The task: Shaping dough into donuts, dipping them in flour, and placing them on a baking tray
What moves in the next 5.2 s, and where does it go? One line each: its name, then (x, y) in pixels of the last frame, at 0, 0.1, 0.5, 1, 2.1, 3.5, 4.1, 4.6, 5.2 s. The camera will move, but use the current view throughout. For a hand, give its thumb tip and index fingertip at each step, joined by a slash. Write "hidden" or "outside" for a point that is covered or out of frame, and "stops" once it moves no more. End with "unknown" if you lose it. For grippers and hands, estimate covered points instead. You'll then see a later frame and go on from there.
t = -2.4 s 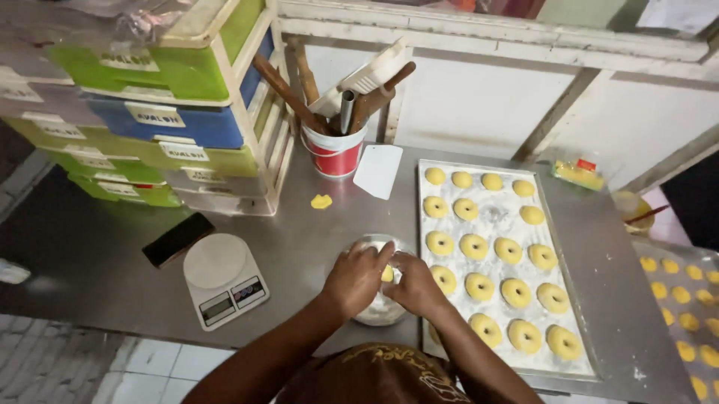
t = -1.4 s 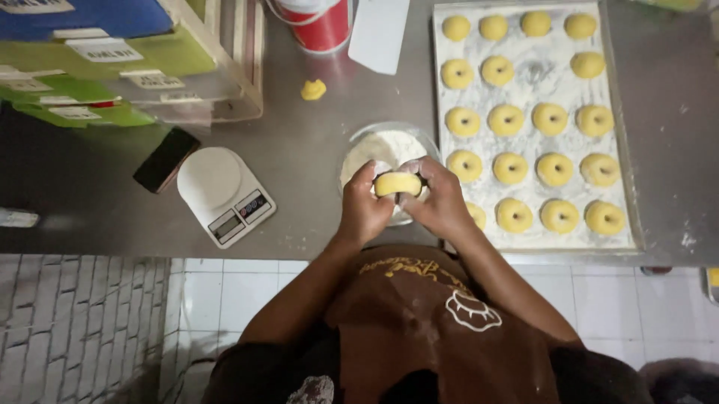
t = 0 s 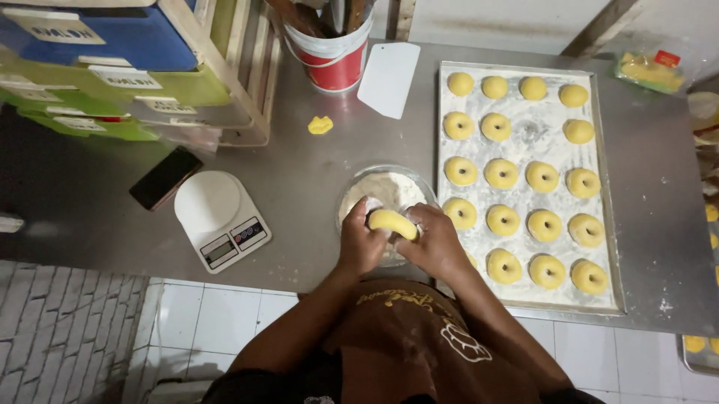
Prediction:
yellow dough donut: (393, 222) (397, 225) (399, 221) (406, 224) (396, 222) (548, 138) (537, 128) stops
left hand: (376, 225)/(378, 210) (392, 233)/(390, 218) (376, 232)/(378, 212) (392, 233)/(391, 214) (381, 229)/(385, 211) (572, 105)/(547, 112) (530, 109)/(517, 106) (438, 210)/(429, 206) (440, 224)/(431, 219)
right hand: (397, 238)/(405, 231) (395, 244)/(395, 232) (401, 235)/(403, 224) (405, 219)/(412, 210) (399, 228)/(405, 217) (555, 124)/(544, 129) (559, 106)/(551, 103) (580, 133)/(584, 125) (577, 150)/(582, 130)

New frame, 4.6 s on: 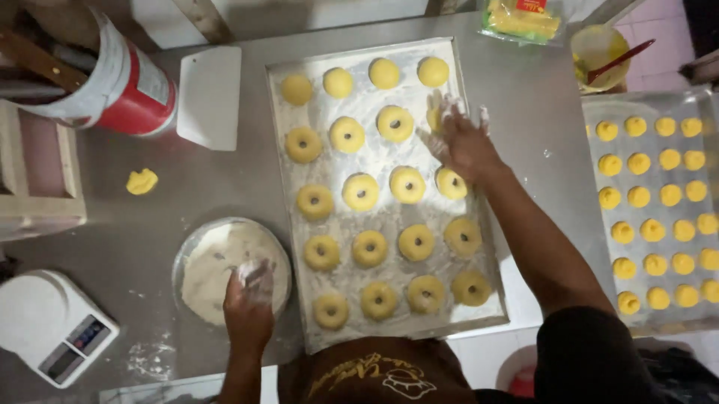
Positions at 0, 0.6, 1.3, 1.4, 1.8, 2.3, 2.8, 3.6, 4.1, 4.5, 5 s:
yellow dough donut: (437, 118) (439, 116) (435, 121) (437, 118) (434, 126) (200, 264) (174, 294) (186, 319) (202, 318) (199, 335) (180, 395)
left hand: (268, 275)/(263, 267) (280, 285)/(274, 276) (279, 291)/(274, 279) (274, 296)/(266, 282) (217, 339)/(204, 321) (113, 354)/(105, 334) (138, 344)/(115, 325) (195, 276)/(216, 252) (151, 306)/(194, 274) (226, 359)/(209, 318) (169, 387)/(165, 381)
right hand: (425, 137)/(442, 114) (446, 140)/(447, 115) (429, 137)/(437, 140) (428, 133)/(435, 125) (451, 123)/(445, 116) (205, 281)/(216, 255) (206, 283)/(194, 284) (220, 332)/(194, 301) (230, 345)/(208, 326) (227, 347)/(216, 335) (171, 391)/(189, 369)

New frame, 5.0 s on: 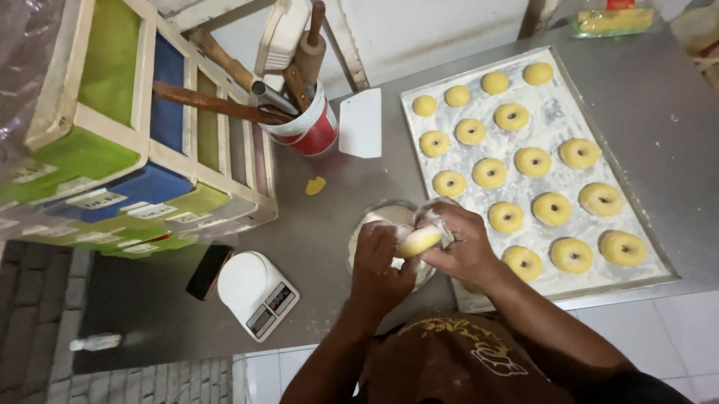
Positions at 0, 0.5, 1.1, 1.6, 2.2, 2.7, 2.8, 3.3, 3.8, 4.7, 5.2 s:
yellow dough donut: (419, 241) (400, 249) (398, 243) (400, 241) (395, 243) (382, 240) (388, 242) (397, 245) (394, 245) (399, 249) (398, 254)
left hand: (402, 250)/(405, 237) (386, 252)/(384, 243) (389, 250)/(384, 229) (390, 246)/(384, 231) (388, 250)/(385, 221) (379, 249)/(373, 224) (378, 249)/(376, 228) (384, 256)/(382, 236) (392, 255)/(381, 234) (389, 257)/(381, 239) (392, 260)/(388, 243)
right hand: (409, 245)/(419, 230) (398, 264)/(403, 245) (402, 254)/(400, 232) (405, 253)/(406, 231) (400, 247)/(398, 221) (393, 255)/(392, 225) (396, 258)/(402, 228) (401, 259)/(404, 241) (399, 264)/(402, 241) (406, 264)/(409, 248) (410, 261)/(404, 248)

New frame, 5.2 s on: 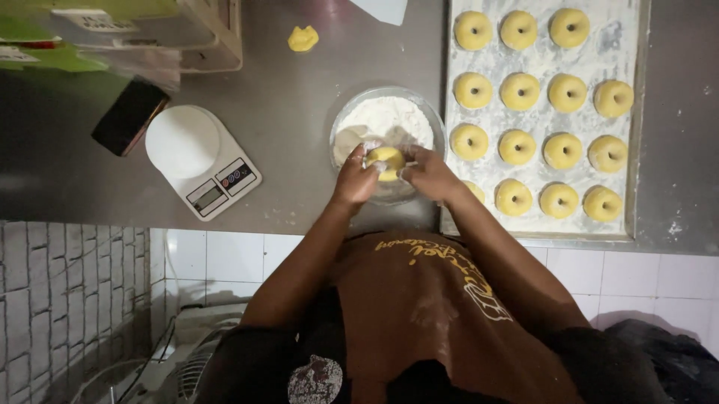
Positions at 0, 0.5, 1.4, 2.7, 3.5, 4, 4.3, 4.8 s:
yellow dough donut: (386, 163) (379, 162) (537, 98) (585, 30) (589, 25) stops
left hand: (381, 168)/(378, 147) (350, 145)/(340, 128) (322, 181)/(324, 172) (372, 262)/(360, 255) (350, 236)/(334, 219) (374, 204)/(345, 193) (372, 230)/(340, 219) (379, 215)/(347, 209)
right hand: (402, 175)/(395, 157) (385, 172)/(390, 152) (549, 98)/(547, 80) (620, 13)/(625, 5) (578, 87)/(585, 58) (353, 195)/(344, 170) (394, 190)/(390, 190) (425, 153)/(410, 130)

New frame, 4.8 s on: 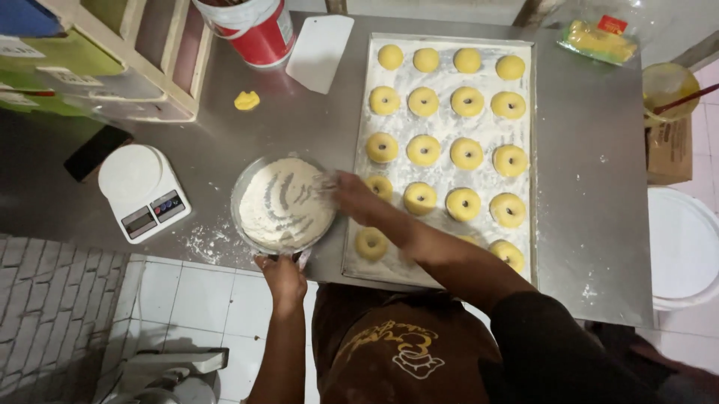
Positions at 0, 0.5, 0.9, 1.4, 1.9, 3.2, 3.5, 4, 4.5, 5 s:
yellow dough donut: (390, 56) (390, 56) (390, 56) (390, 56) (390, 56) (390, 56) (390, 56) (390, 56) (390, 56) (385, 216)
floured metal baking tray: (445, 155) (445, 155) (445, 153) (496, 169) (490, 167) (507, 198) stops
left hand: (287, 253)/(262, 246) (306, 274)/(297, 271) (343, 251)/(339, 236) (388, 252)/(385, 232) (354, 263)/(354, 249) (230, 224)/(201, 209) (212, 213)/(198, 186) (237, 226)/(227, 203) (236, 232)/(218, 214) (208, 239)/(179, 219)
right hand: (326, 198)/(318, 178) (454, 185)/(453, 174) (540, 220)/(552, 197) (459, 244)/(467, 224) (406, 189)/(405, 187) (280, 240)/(281, 213) (278, 219)/(283, 196) (264, 219)/(262, 211) (382, 222)/(388, 210) (366, 259)/(384, 230)

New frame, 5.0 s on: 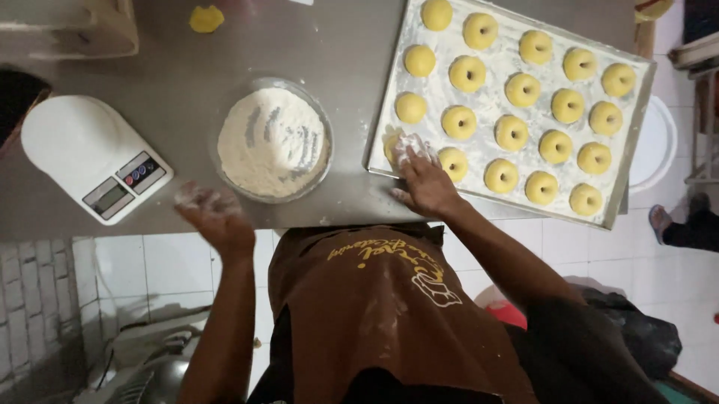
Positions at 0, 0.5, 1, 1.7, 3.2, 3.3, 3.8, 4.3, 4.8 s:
yellow dough donut: (394, 146) (396, 145) (396, 146) (404, 130) (307, 118) (308, 113) (327, 113) (354, 144) (308, 156)
left hand: (222, 204)/(180, 188) (279, 188)/(246, 173) (279, 185)/(249, 169) (371, 161)/(355, 141) (233, 135)/(279, 66) (229, 130)/(279, 60) (337, 139)/(318, 108) (328, 148)/(334, 122) (294, 170)/(288, 144)
right hand: (391, 195)/(401, 162) (404, 174)/(403, 147) (399, 172)/(400, 149) (432, 127)/(414, 137) (351, 132)/(318, 112) (355, 134)/(322, 115) (362, 129)/(353, 104) (344, 155)/(359, 107) (301, 172)/(310, 151)

